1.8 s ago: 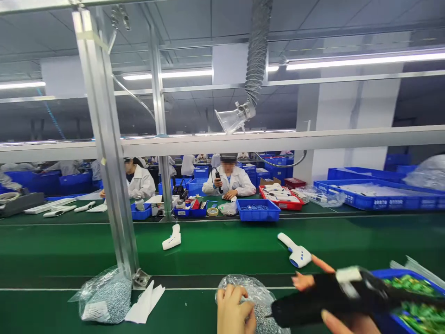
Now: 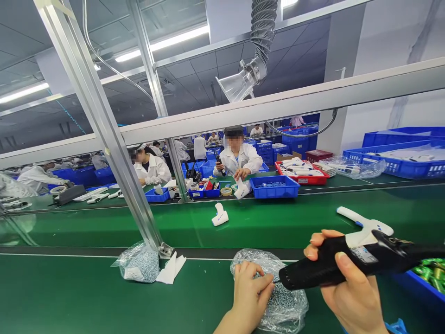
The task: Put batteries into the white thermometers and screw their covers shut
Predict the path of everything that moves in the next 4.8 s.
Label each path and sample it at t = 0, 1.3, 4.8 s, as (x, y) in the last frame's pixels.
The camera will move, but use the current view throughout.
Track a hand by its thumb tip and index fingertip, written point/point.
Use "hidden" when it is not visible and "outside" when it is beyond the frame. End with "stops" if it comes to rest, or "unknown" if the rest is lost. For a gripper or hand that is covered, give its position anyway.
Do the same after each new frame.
black electric screwdriver: (346, 260) (360, 262) outside
white thermometer: (220, 216) (220, 216) outside
left hand: (268, 279)/(274, 278) (269, 280)/(275, 276) outside
right hand: (337, 248)/(326, 236) (366, 251)/(345, 236) outside

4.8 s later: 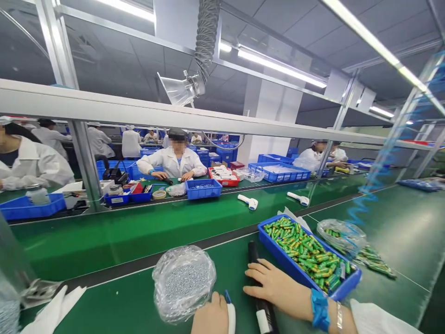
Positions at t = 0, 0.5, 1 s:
black electric screwdriver: (260, 295) (264, 285) (264, 285)
white thermometer: (230, 317) (218, 309) (200, 297)

